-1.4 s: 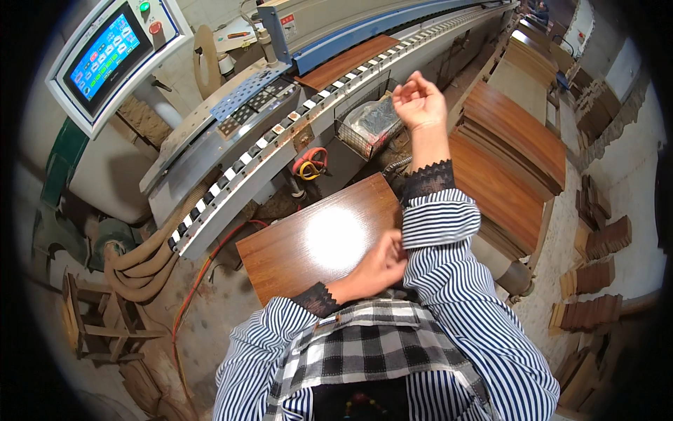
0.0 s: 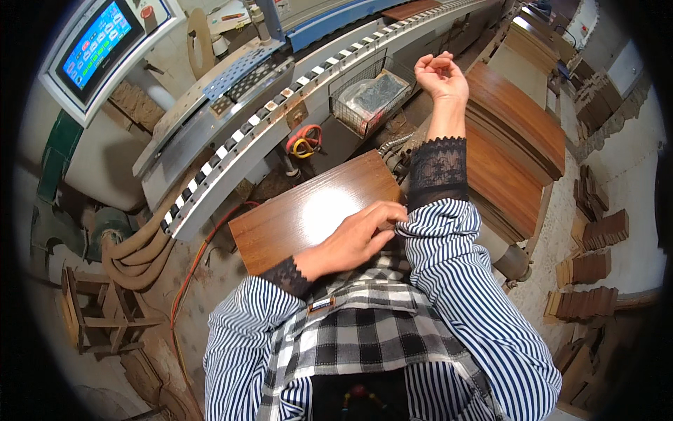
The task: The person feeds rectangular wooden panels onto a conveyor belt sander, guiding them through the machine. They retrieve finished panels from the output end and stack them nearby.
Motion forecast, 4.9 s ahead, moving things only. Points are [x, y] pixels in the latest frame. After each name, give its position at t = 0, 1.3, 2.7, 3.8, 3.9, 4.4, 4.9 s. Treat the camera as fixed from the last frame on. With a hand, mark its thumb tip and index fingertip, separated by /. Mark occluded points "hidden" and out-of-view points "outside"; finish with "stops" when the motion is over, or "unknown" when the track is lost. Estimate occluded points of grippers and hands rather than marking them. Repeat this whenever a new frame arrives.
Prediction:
brown wood-grain panel: [316, 216] [312, 226] [171, 138] outside stops
brown wood-grain panel: hidden hidden [316, 227] [337, 219] [338, 222] [265, 157] [222, 136]
left hand: [392, 238]/[406, 216] [259, 282]/[239, 270] [190, 184]/[172, 175] [220, 146]/[215, 140] [210, 151]/[209, 142] [233, 236]/[212, 208] [192, 192]/[179, 184]
right hand: [445, 59]/[450, 54] [404, 202]/[408, 193] [365, 149]/[358, 146] [423, 199]/[411, 197] [426, 201]/[413, 195] [362, 137]/[349, 135] [382, 170]/[380, 159]

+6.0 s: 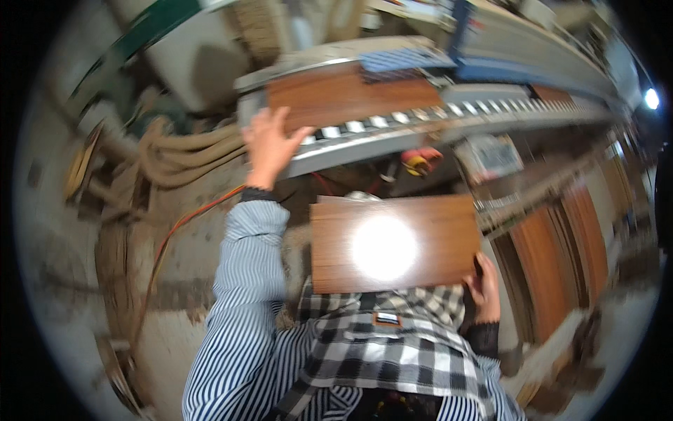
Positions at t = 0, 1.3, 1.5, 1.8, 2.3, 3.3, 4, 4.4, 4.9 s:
brown wood-grain panel: [352, 97] [393, 93] [394, 89] [399, 90] [416, 86] [597, 96] stops
brown wood-grain panel: [394, 243] [406, 240] [406, 239] [405, 242] [401, 240] [346, 122] [352, 94] stops
brown wood-grain panel: hidden hidden hidden hidden hidden [375, 244] [392, 242] stops
left hand: [308, 131]/[283, 109] [278, 135]/[272, 115] [276, 137]/[270, 118] [282, 135]/[275, 117] [349, 121]/[334, 99] [285, 171]/[273, 143] [297, 133]/[274, 111] stops
right hand: [480, 254]/[472, 251] [472, 256]/[465, 255] [470, 253]/[463, 253] [468, 256]/[461, 254] [469, 258]/[462, 250] [454, 155]/[435, 149] [464, 258]/[464, 258] [477, 258]/[476, 260] [473, 257]/[467, 255]

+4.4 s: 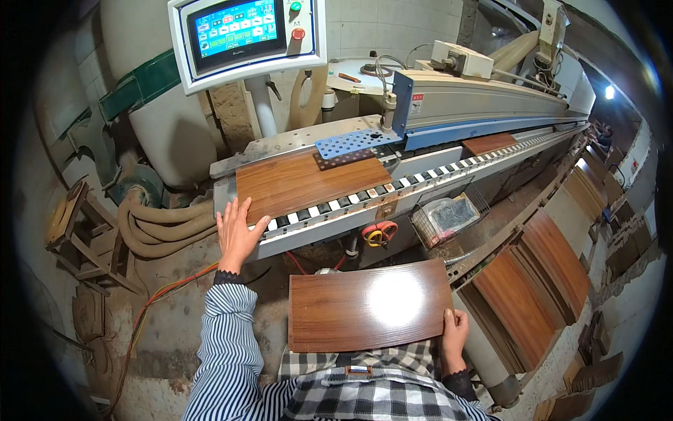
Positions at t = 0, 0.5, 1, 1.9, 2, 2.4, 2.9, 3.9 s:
brown wood-grain panel: [312, 183] [312, 183] [314, 182] [330, 180] [333, 180] [363, 173] [409, 165] [409, 165]
brown wood-grain panel: [371, 307] [366, 306] [366, 307] [366, 308] [366, 307] [369, 305] [365, 257] [312, 183]
brown wood-grain panel: hidden hidden hidden hidden hidden hidden [359, 326] [363, 311]
left hand: [265, 219]/[246, 200] [264, 220]/[245, 200] [252, 223]/[242, 203] [268, 217]/[257, 194] [271, 216]/[260, 192] [318, 202]/[303, 178] [283, 245]/[277, 215] [271, 219]/[253, 196]
right hand: [447, 311]/[447, 313] [443, 311]/[437, 310] [442, 312]/[436, 311] [441, 313]/[436, 312] [441, 313]/[436, 312] [444, 315]/[437, 305] [454, 292]/[446, 277] [430, 320]/[436, 316]

